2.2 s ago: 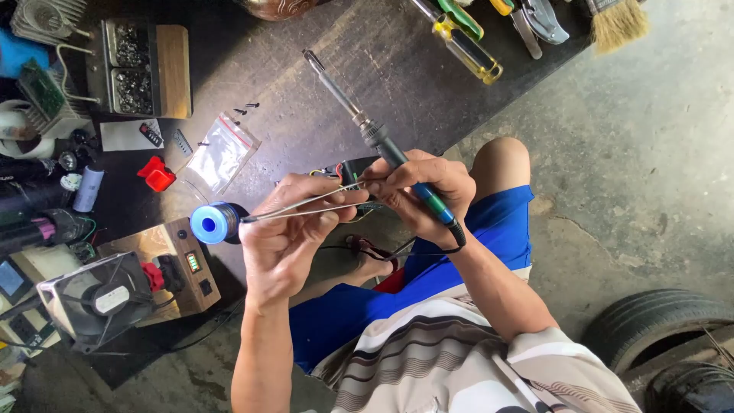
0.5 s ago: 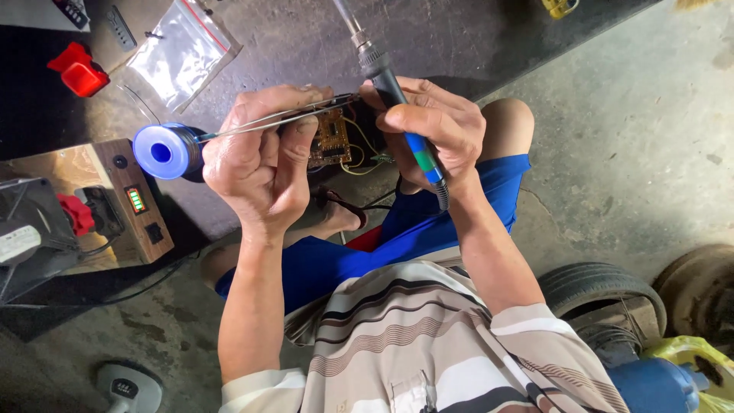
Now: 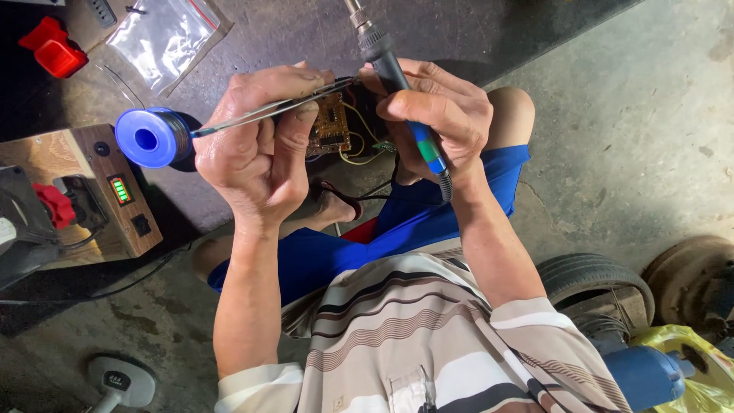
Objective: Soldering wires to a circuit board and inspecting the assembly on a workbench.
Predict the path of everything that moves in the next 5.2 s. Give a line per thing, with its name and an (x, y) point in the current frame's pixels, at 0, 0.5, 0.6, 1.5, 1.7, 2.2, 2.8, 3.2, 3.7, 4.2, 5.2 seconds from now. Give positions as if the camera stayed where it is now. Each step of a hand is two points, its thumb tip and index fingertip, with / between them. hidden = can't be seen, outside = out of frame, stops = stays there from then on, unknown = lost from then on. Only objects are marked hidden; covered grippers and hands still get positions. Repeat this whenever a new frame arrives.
blue soldering iron: (393, 80) (465, 64) (536, 60) (500, 107) (498, 112) (496, 108) (499, 113) (496, 115) (497, 119) (493, 119) (551, 131)
metal tweezers: (273, 110) (281, 115) (282, 119) (299, 134) (301, 136) (300, 137) (301, 136) (299, 136) (298, 126) (299, 134) (292, 113)
left hand: (304, 95)/(311, 98) (304, 95)/(321, 100) (302, 96)/(320, 101) (322, 108)/(337, 108) (324, 109)/(339, 109) (329, 108)/(338, 110) (326, 109)/(339, 112) (330, 110)/(339, 111) (323, 100)/(337, 104) (354, 140)/(336, 108) (321, 91)/(334, 89)
right hand: (390, 91)/(388, 104) (504, 129)/(471, 71) (653, 131)/(546, 59) (491, 92)/(484, 76) (481, 97)/(482, 85) (482, 99)/(480, 87) (486, 102)/(484, 94) (483, 104)/(481, 94) (476, 121)/(480, 105) (480, 117)/(483, 105) (554, 130)/(549, 112)

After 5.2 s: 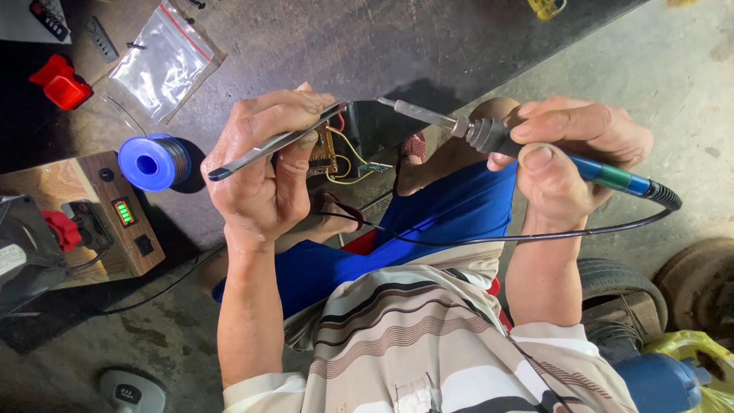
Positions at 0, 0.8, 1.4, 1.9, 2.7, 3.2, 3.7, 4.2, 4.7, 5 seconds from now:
blue soldering iron: (528, 149) (497, 140) (490, 114) (477, 107) (485, 121) (486, 139) (485, 142) (492, 143) (534, 94) (449, 123)
left hand: (302, 122)/(315, 119) (304, 124)/(317, 120) (295, 127)/(314, 129) (294, 126)/(312, 128) (296, 129)/(312, 128) (299, 131)/(317, 129) (301, 132)/(321, 133) (304, 134)/(321, 131) stops
right hand: (529, 149)/(527, 130) (497, 147)/(492, 119) (510, 104)/(482, 96) (499, 92)/(476, 95) (491, 105)/(482, 105) (465, 141)/(495, 142) (463, 142)/(477, 125) (472, 141)/(484, 128) (510, 150)/(495, 137) (362, 187)/(408, 153)

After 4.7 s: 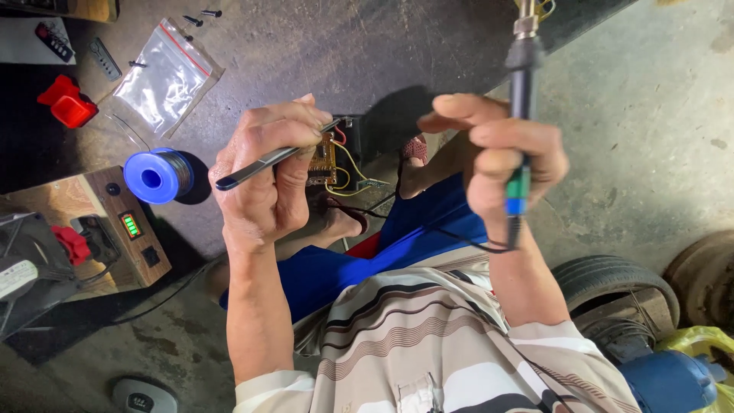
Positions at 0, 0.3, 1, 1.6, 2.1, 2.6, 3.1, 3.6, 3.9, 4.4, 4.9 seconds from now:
blue soldering iron: (522, 98) (442, 128) (482, 134) (471, 148) (468, 148) (470, 145) (469, 147) (472, 144) (480, 144) (474, 145) (471, 145)
right hand: (499, 154)/(486, 140) (358, 192)/(403, 158) (591, 214)/(498, 119) (447, 145)/(464, 126) (443, 145)/(461, 127) (448, 140)/(463, 124) (445, 140)/(458, 126) (449, 137)/(462, 125) (463, 135)/(474, 120) (454, 138)/(462, 125) (451, 137)/(461, 126)

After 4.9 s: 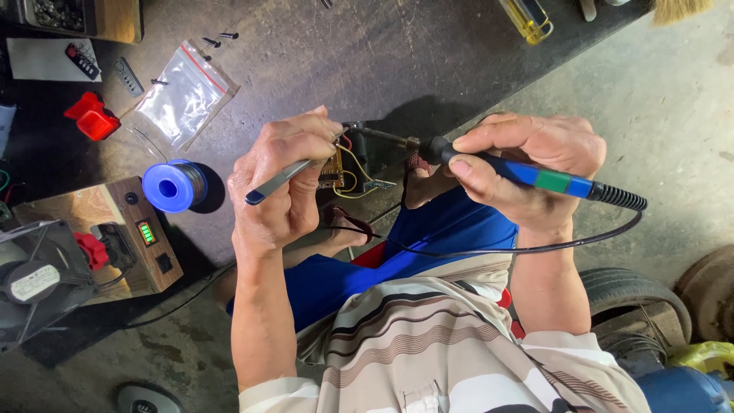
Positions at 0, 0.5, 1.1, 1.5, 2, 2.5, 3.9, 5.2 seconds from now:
blue soldering iron: (473, 159) (495, 133) (429, 132) (427, 123) stops
metal tweezers: (292, 170) (291, 171) (294, 175) (295, 175) (295, 175) (296, 176) (295, 171) (234, 193)
left hand: (309, 152)/(327, 152) (325, 161)/(329, 154) (349, 174)/(338, 149) (337, 171)/(336, 148) (337, 173)/(336, 150) (343, 192)/(337, 152) (326, 163)/(332, 153) (267, 188)/(277, 163)
right hand: (453, 152)/(463, 141) (525, 165)/(485, 146) (364, 184)/(407, 135) (377, 164)/(405, 128) (372, 171)/(407, 133) (372, 166)/(409, 131) (378, 159)/(407, 125) (362, 184)/(410, 127)

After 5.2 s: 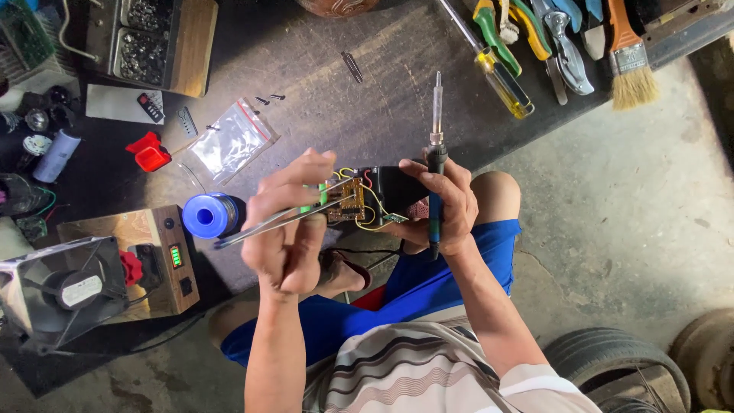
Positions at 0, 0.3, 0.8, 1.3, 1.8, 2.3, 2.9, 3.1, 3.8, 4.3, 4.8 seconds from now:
blue soldering iron: (436, 174) (454, 184) (483, 208) (492, 225) (481, 228) (475, 213) (465, 195) (466, 193) (467, 192) (465, 194) (509, 218)
metal tweezers: (287, 215) (289, 293) (373, 263) (370, 257) (369, 254) (365, 260) (374, 270) (374, 269) (375, 268) (372, 267) (333, 304)
left hand: (313, 212)/(321, 194) (300, 301)/(312, 289) (407, 235)/(399, 221) (405, 233)/(401, 217) (408, 230)/(409, 227) (407, 229)/(405, 227) (402, 235)/(402, 222) (403, 234)/(403, 224) (404, 236)/(404, 227) (405, 234)/(405, 225) (361, 276)/(362, 266)
right hand: (377, 221)/(420, 175) (397, 230)/(442, 187) (472, 242)/(463, 227) (461, 254)/(467, 242) (448, 254)/(459, 246) (428, 237)/(454, 240) (406, 228)/(440, 228) (406, 227)/(442, 225) (413, 228)/(448, 230) (414, 227)/(447, 228) (450, 238)/(485, 243)

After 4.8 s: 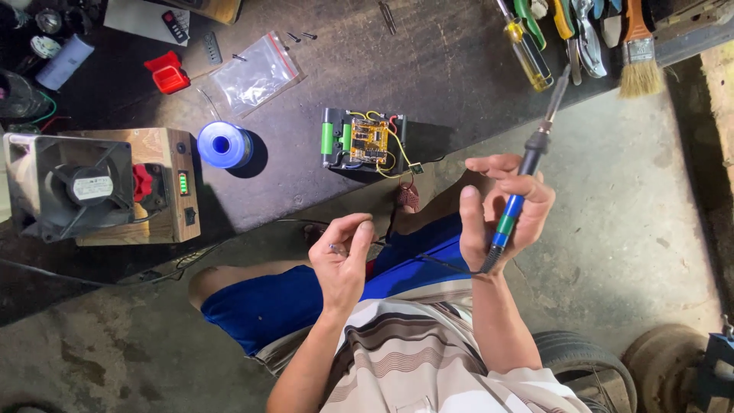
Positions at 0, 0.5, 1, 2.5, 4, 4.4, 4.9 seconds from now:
blue soldering iron: (529, 164) (469, 211) (225, 67) (484, 106) (458, 235) (437, 225) (429, 220)
metal tweezers: (338, 249) (313, 286) (270, 308) (300, 160) (295, 145) stops
battery pack with orange circuit board: (364, 141) (364, 141) (364, 141) (369, 116) (369, 108) stops
blue solder wire spool: (224, 145) (224, 145) (224, 145) (224, 145) (228, 142) (273, 212) (299, 236)
left hand: (369, 225)/(370, 215) (334, 262)/(335, 254) (292, 282)/(296, 276) (343, 177)/(310, 114) (249, 145)/(206, 113) (279, 214)/(268, 169) (319, 225)/(314, 206)
right hand: (468, 183)/(502, 188) (440, 244)/(450, 228) (192, 103)/(197, 30) (417, 124)/(469, 111) (451, 243)/(453, 232) (423, 233)/(439, 222) (415, 225)/(426, 216)

